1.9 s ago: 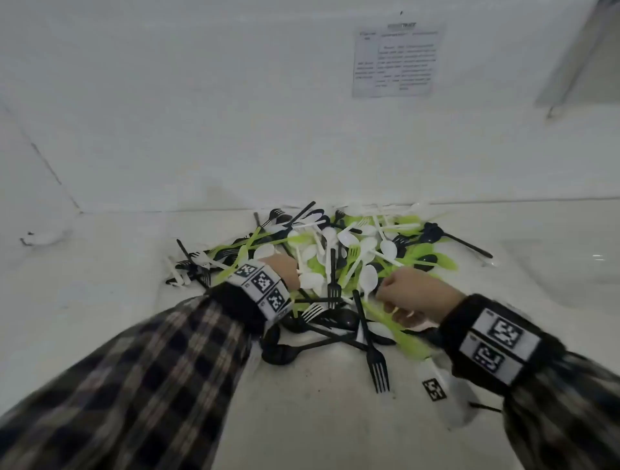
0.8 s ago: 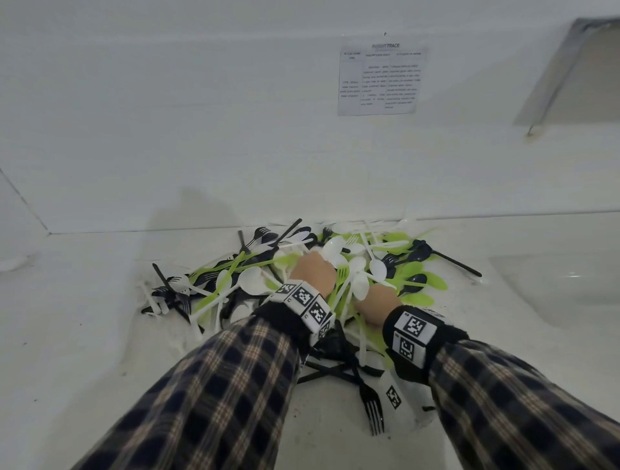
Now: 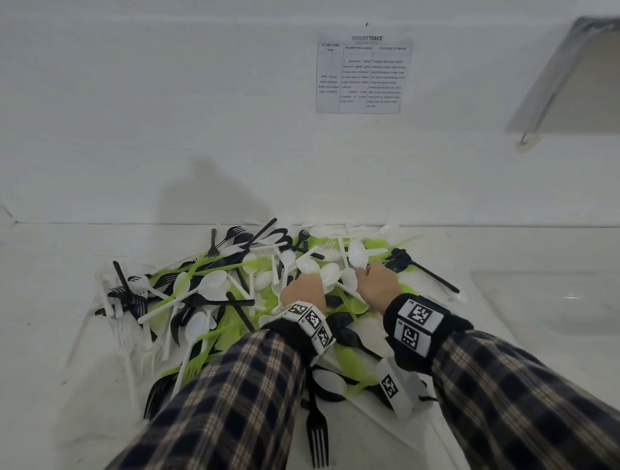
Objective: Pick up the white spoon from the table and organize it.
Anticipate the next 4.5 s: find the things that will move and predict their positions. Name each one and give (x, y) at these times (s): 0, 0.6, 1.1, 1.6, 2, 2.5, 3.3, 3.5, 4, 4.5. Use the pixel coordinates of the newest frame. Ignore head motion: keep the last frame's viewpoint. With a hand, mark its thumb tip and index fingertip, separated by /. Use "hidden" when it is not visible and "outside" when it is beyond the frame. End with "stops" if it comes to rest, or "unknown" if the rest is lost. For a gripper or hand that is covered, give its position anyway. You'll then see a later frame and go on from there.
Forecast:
bunch of white plastic spoons and forks: (308, 266) (324, 286) (325, 285) (327, 279) (324, 264) (309, 253) (282, 247) (287, 245) (289, 246) (288, 231)
handful of white plastic spoons: (358, 257) (350, 254) (330, 268) (370, 234) (365, 243) (337, 253) (340, 215) (354, 213) (359, 213) (356, 220)
left hand: (313, 285)/(313, 285) (319, 270)/(308, 274) (304, 257)/(301, 266) (327, 293)/(314, 292) (325, 280)/(318, 289) (308, 263)/(303, 270) (283, 258)/(276, 271) (288, 262)/(279, 268) (289, 267)/(280, 266) (289, 241)/(281, 250)
right hand: (361, 266)/(364, 277) (356, 270)/(362, 276) (334, 285)/(343, 292) (370, 249)/(374, 249) (371, 258)/(375, 269) (363, 262)/(350, 263) (348, 231)/(353, 240) (350, 229)/(361, 239) (360, 226)/(368, 235) (358, 233)/(364, 238)

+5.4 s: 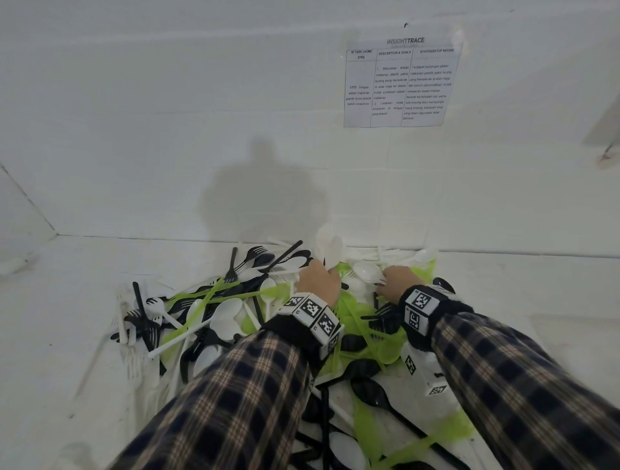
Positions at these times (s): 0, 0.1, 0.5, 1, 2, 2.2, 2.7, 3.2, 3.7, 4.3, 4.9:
bunch of white plastic spoons and forks: (328, 248) (329, 248) (329, 255) (329, 264) (334, 289) (334, 292) (325, 289) (322, 292) (286, 265) (324, 341) (320, 346)
handful of white plastic spoons: (368, 272) (370, 270) (375, 265) (388, 256) (378, 270) (369, 279) (361, 285) (356, 292) (358, 286) (344, 280) (363, 277)
left hand: (328, 267)/(320, 273) (330, 267)/(322, 274) (331, 277)/(327, 279) (338, 277)/(344, 282) (338, 306)/(349, 316) (334, 303)/(351, 317) (325, 304)/(344, 321) (317, 298)/(331, 309) (278, 271)/(291, 273) (317, 274)/(353, 306) (330, 282)/(329, 329)
right hand: (379, 283)/(386, 284) (380, 281)/(387, 281) (381, 282)/(392, 284) (394, 274)/(400, 278) (361, 282)/(361, 289) (346, 277)/(351, 294) (336, 283)/(342, 296) (336, 285)/(341, 302) (337, 272)/(344, 282) (320, 284)/(319, 293) (334, 273)/(343, 287)

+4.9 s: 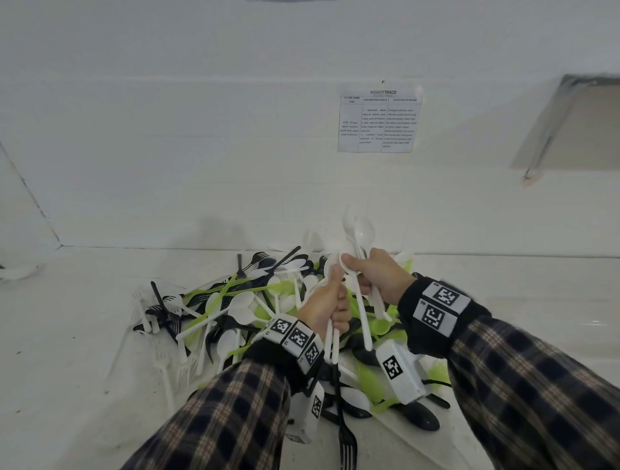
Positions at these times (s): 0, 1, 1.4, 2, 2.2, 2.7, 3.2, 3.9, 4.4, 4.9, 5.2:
handful of white plastic spoons: (362, 257) (359, 257) (358, 262) (353, 276) (357, 275) (356, 277) (360, 273) (350, 277) hidden hidden hidden
left hand: (337, 261)/(339, 295) (328, 263)/(348, 299) (312, 260)/(330, 290) (329, 269)/(348, 290) (334, 269)/(355, 286) (330, 269)/(357, 283) (325, 268)/(347, 286) (327, 275)/(347, 285) (328, 267)/(362, 287) (338, 284)/(360, 294) (324, 278)/(333, 290)
right hand: (340, 256)/(348, 265) (334, 265)/(341, 270) (348, 270)/(352, 278) (342, 283)/(339, 297) (341, 286)/(338, 296) (338, 290)/(343, 293) (345, 288)/(344, 292) (339, 291)/(338, 300) (337, 285)/(343, 285) (337, 300)/(342, 305) (357, 283)/(360, 292)

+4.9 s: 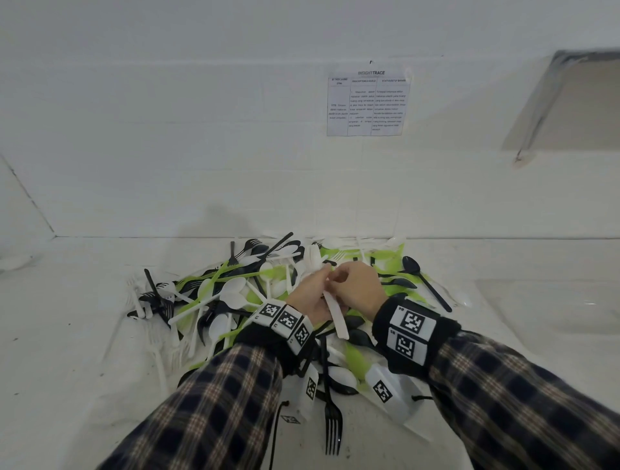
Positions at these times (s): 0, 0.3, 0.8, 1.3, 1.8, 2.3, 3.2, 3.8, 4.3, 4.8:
bunch of white plastic spoons and forks: (330, 298) (319, 291) (306, 276) (311, 270) (309, 269) (295, 266) (285, 264) (267, 271) (251, 272) (252, 276)
few white plastic spoons: hidden hidden hidden hidden (357, 256) (353, 264) (350, 241) (298, 260) (294, 257) (303, 251)
left hand: (326, 267)/(347, 276) (312, 261)/(320, 273) (311, 264)/(312, 272) (318, 261)/(319, 263) (316, 260)/(314, 261) (301, 256)/(301, 259) (292, 259)/(291, 260) (276, 267)/(274, 269) (261, 267)/(258, 270) (263, 271)/(261, 273)
right hand: (324, 282)/(329, 288) (345, 266)/(347, 274) (366, 275)/(360, 277) (360, 275)/(365, 276) (380, 259)/(365, 254) (368, 267)/(365, 269) (356, 242)/(362, 241) (299, 271)/(314, 276) (301, 268)/(309, 273) (312, 274)/(315, 271)

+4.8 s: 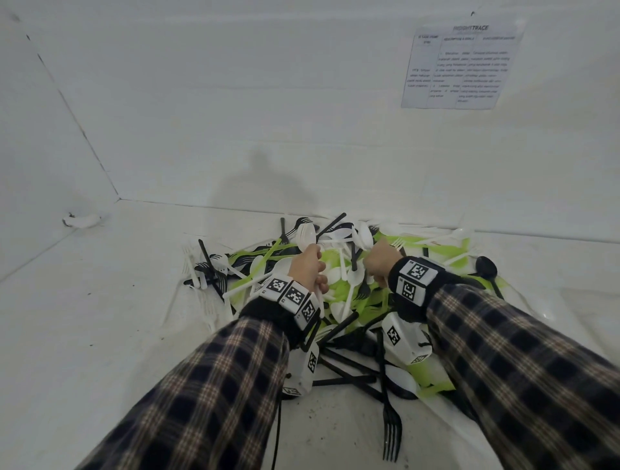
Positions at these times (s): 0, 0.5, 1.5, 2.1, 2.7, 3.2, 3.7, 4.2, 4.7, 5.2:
bunch of white plastic spoons and forks: (309, 260) (303, 266) (359, 288) (364, 287) (383, 291) (397, 297) (401, 303) (393, 303) (385, 303) (358, 302)
few white plastic spoons: (363, 237) (349, 266) (369, 252) (369, 250) (395, 254) hidden hidden hidden hidden hidden
left hand: (321, 255)/(319, 258) (313, 256)/(309, 262) (360, 268)/(372, 271) (363, 265)/(377, 271) (383, 274)/(395, 274) (394, 281)/(412, 283) (395, 286)/(413, 290) (392, 285)/(415, 290) (385, 270)/(405, 278) (365, 279)/(367, 283)
right hand: (370, 263)/(375, 261) (351, 281)/(361, 278) (351, 272)/(363, 278) (370, 268)/(379, 280) (390, 266)/(387, 280) (395, 283)/(404, 290) (393, 288)/(401, 291) (386, 281)/(404, 287) (378, 288)/(381, 278) (410, 386)/(436, 385)

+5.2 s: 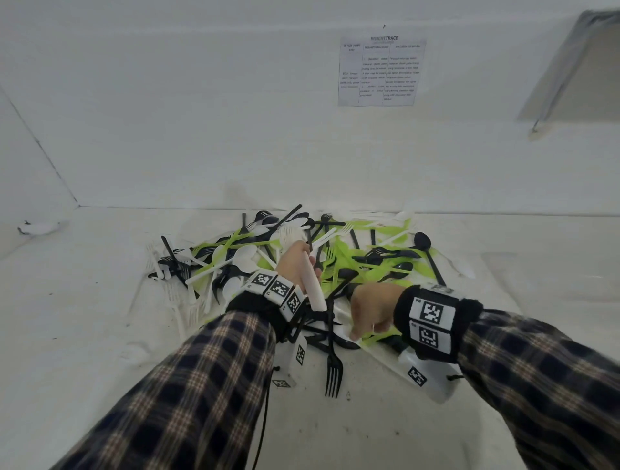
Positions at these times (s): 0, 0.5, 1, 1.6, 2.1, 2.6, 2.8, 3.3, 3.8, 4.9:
bunch of white plastic spoons and forks: (306, 271) (282, 275) (268, 288) (249, 282) (235, 279) (233, 276) (237, 274) (243, 274) (246, 278) (292, 267)
white plastic spoons and fork: (346, 332) (348, 334) (342, 268) (308, 290) (319, 260) (325, 274) (330, 276) (305, 290) (329, 284) (304, 242)
left hand: (311, 252)/(312, 254) (288, 256)/(287, 261) (272, 265)/(271, 272) (253, 260)/(251, 264) (239, 257)/(236, 262) (238, 257)/(235, 259) (242, 255)/(239, 258) (247, 254)/(245, 257) (251, 258)/(248, 261) (291, 255)/(297, 254)
right hand: (351, 335)/(370, 329) (360, 353)/(373, 346) (349, 283)/(360, 293) (324, 305)/(322, 292) (333, 276)/(336, 274) (347, 280)/(354, 283) (343, 280)/(353, 277) (328, 291)/(332, 300) (339, 306)/(349, 298) (301, 247)/(299, 253)

